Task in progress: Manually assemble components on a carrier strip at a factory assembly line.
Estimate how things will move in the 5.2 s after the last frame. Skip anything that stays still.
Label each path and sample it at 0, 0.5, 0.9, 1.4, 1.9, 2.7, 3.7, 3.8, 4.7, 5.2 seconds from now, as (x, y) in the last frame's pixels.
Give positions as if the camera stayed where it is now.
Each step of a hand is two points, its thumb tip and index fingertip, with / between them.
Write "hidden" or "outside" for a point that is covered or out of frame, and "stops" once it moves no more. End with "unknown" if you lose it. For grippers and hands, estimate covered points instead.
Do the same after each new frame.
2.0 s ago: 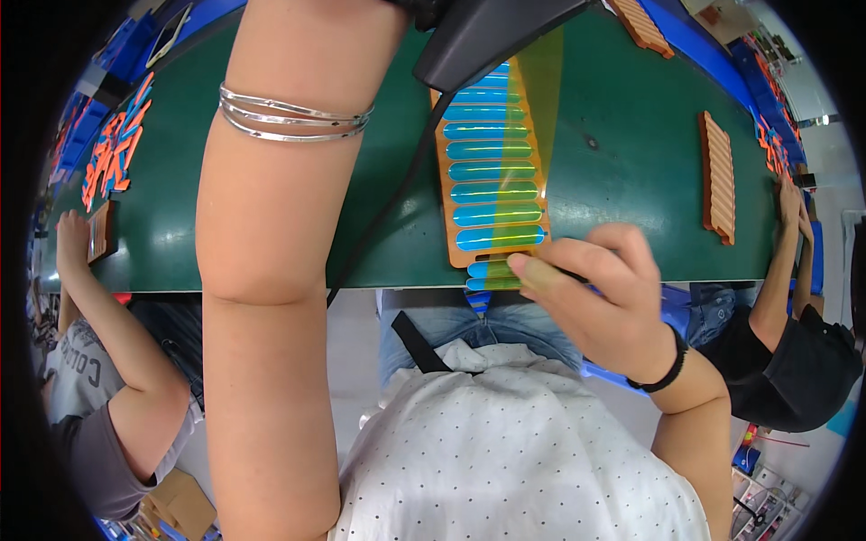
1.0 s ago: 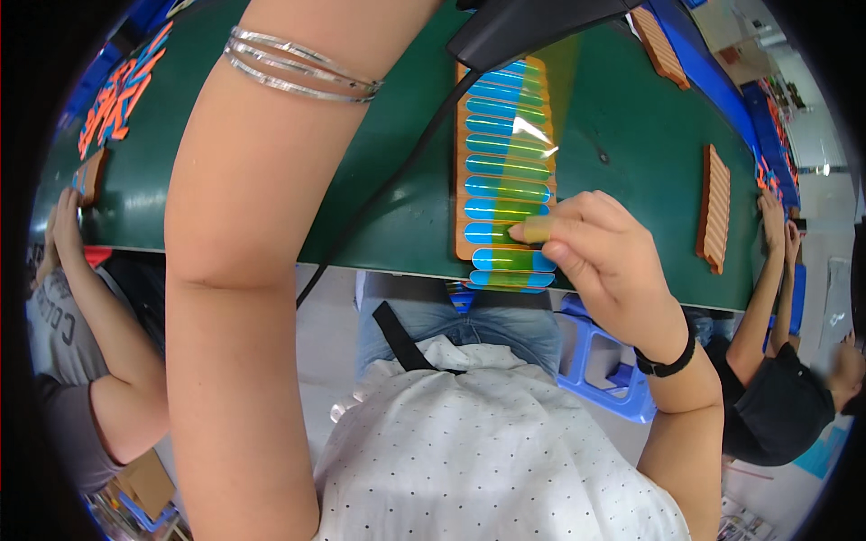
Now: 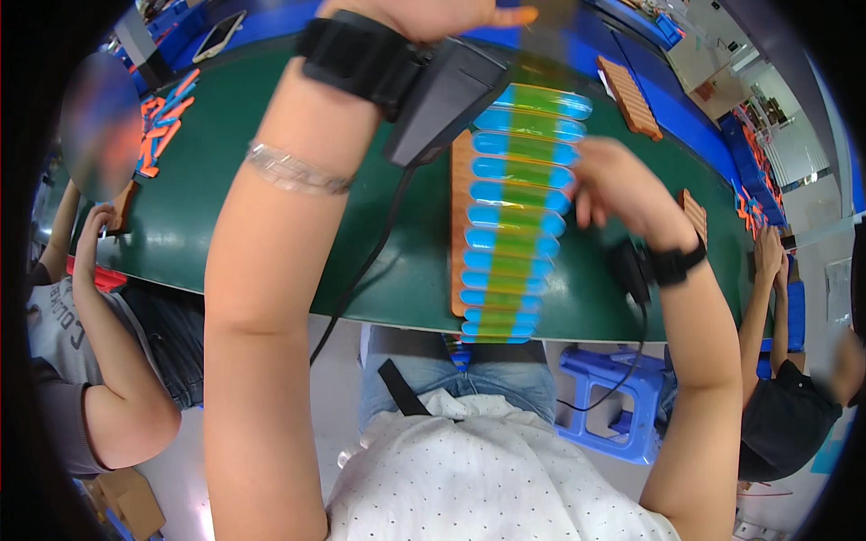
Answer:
yellow tape strip carrying blue and orange pieces: (524, 196) (486, 198) (595, 196) (639, 340) (670, 196) (719, 153) (545, 156) (522, 153) (611, 179) (594, 268)
orange grooved tray: (494, 216) (220, 176) stops
right hand: (567, 148)/(550, 151) (470, 42)/(423, 57) (569, 286)/(565, 256) (548, 469)/(546, 451) (554, 304)/(567, 207) (669, 263)/(579, 266) (745, 523)/outside (737, 518)/outside (654, 241)/(642, 290) (664, 251)/(649, 308)

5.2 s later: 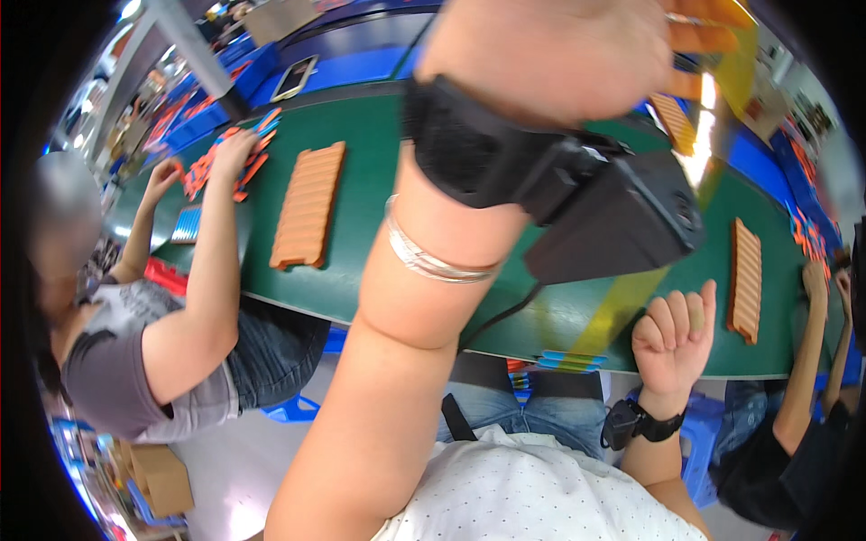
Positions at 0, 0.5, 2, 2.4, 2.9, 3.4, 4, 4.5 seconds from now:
yellow tape strip carrying blue and orange pieces: (625, 298) (620, 292) hidden (562, 300) (550, 302) (583, 299) (598, 250) (576, 276)
orange grooved tray: (187, 225) (187, 225) (187, 225) (187, 225) (320, 177) (510, 246) (554, 272) (554, 272)
right hand: (711, 281)/(696, 340) (723, 282)/(697, 345) (663, 250)/(649, 271) (408, 146)/(358, 119) (416, 153)/(362, 136) (544, 180)/(504, 170) (640, 305)/(634, 277) (562, 366)/(558, 333)

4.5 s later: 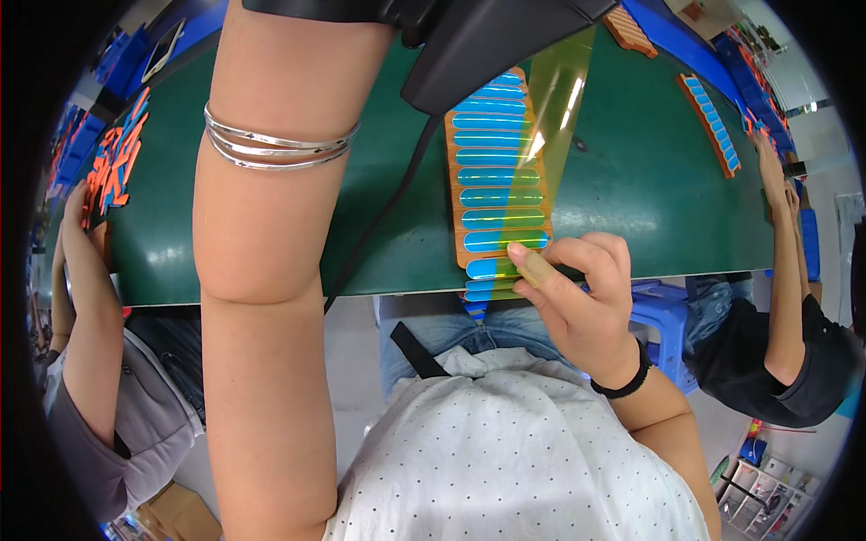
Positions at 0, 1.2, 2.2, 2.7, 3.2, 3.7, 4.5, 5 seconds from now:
yellow tape strip carrying blue and orange pieces: (534, 176) (499, 199) (570, 124) (601, 198) (697, 301) (709, 150) (633, 132) (585, 170)
orange grooved tray: (497, 173) (497, 173) (235, 89) (250, 155) stops
orange grooved tray: (709, 124) (709, 124) (709, 124) (709, 124) (709, 124) (701, 120) (572, 172) (522, 162)
right hand: (522, 284)/(513, 249) (520, 152)/(508, 180) (329, 76)/(315, 99) (581, 292)/(569, 243) (610, 451)/(605, 442) (720, 168)/(751, 132) (597, 243)/(643, 137) (463, 97)/(473, 61)

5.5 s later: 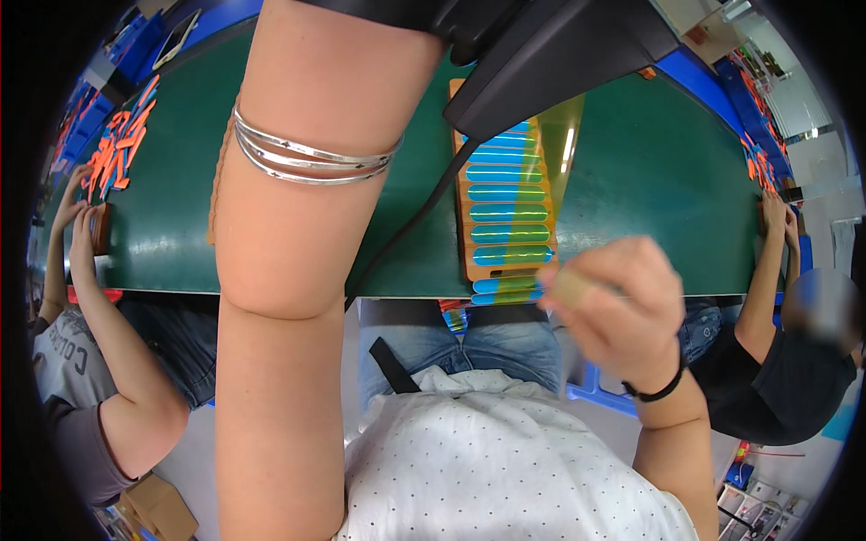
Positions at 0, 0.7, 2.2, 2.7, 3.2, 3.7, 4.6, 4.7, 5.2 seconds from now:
yellow tape strip carrying blue and orange pieces: (539, 189) (528, 205) (536, 127) (537, 165) (578, 273) (715, 168) outside outside (681, 15)
orange grooved tray: (503, 187) (503, 187) (564, 217) (718, 201) stops
right hand: (556, 292)/(554, 275) (536, 292)/(522, 260) (524, 188)/(505, 133) (590, 206)/(592, 159) (557, 432)/(558, 422) (580, 353)/(603, 213) (562, 242)/(565, 208) (574, 240)/(578, 204) (549, 250)/(557, 212)

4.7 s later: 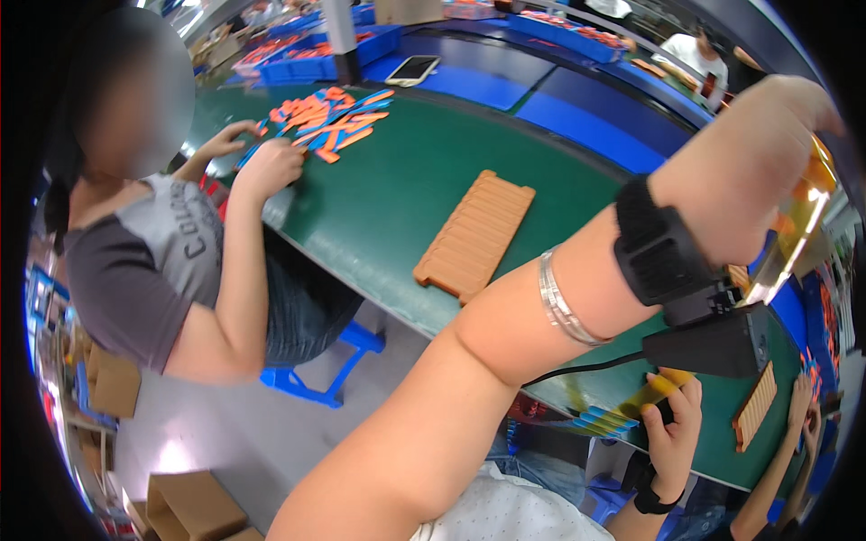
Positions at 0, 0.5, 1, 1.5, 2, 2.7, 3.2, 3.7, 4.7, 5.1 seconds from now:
yellow tape strip carrying blue and orange pieces: (774, 270) (748, 297) (747, 303) (743, 301) (739, 298) (755, 269) (629, 354) (592, 386) (622, 348) (626, 343)
orange grooved tray: (262, 166) (262, 166) (262, 166) (262, 166) (262, 166) (262, 166) (262, 166) (435, 211) (593, 330) (596, 337)
left hand: (806, 175)/(815, 129) (751, 72)/(799, 155) (741, 40)/(812, 146) unknown
right hand: (643, 407)/(655, 383) (624, 409)/(640, 384) (628, 404)/(640, 380) (624, 409)/(638, 384) (625, 405)/(639, 382) (637, 405)/(646, 384) (608, 263)/(586, 209) (505, 197)/(465, 170) (655, 345)/(624, 315) (635, 388)/(608, 368)

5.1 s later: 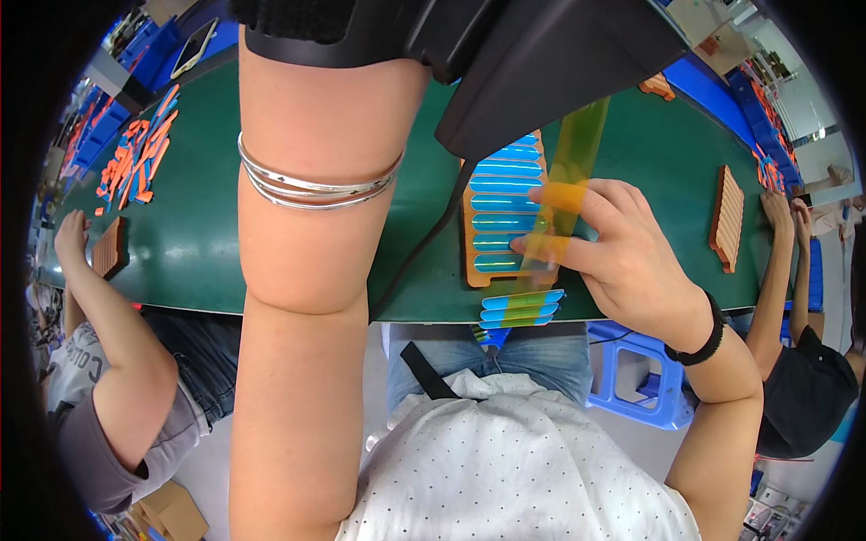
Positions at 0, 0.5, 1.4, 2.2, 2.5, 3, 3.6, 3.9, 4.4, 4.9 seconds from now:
yellow tape strip carrying blue and orange pieces: (544, 215) (548, 203) (535, 215) (507, 231) (521, 217) (545, 175) (491, 188) (557, 240) (652, 342) (727, 206)
orange grooved tray: (506, 206) (508, 193) (508, 193) (508, 193) (508, 193) (497, 186) (357, 161) (279, 157) stops
right hand: (584, 251)/(538, 241) (548, 313)/(544, 292) (538, 310)/(523, 273) (533, 203)/(518, 226) (522, 130)/(509, 152) (582, 123)/(558, 126) (526, 115)/(459, 175) (553, 289)/(539, 261) (612, 452)/(611, 449) (726, 209)/(754, 177)

